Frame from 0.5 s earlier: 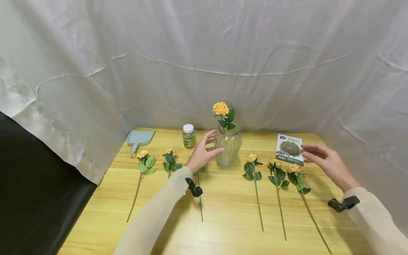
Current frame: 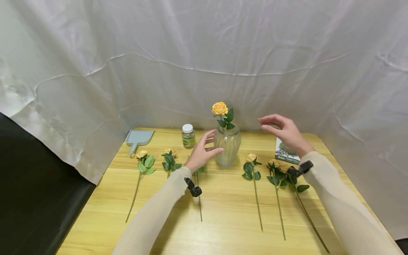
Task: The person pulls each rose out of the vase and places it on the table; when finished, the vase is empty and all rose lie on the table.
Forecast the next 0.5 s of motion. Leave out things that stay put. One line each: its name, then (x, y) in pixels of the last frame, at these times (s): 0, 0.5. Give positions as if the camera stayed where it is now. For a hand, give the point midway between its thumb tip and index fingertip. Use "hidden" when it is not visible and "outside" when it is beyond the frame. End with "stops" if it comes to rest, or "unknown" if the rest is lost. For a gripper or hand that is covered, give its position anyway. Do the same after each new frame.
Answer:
right hand: (262, 124) (228, 123)

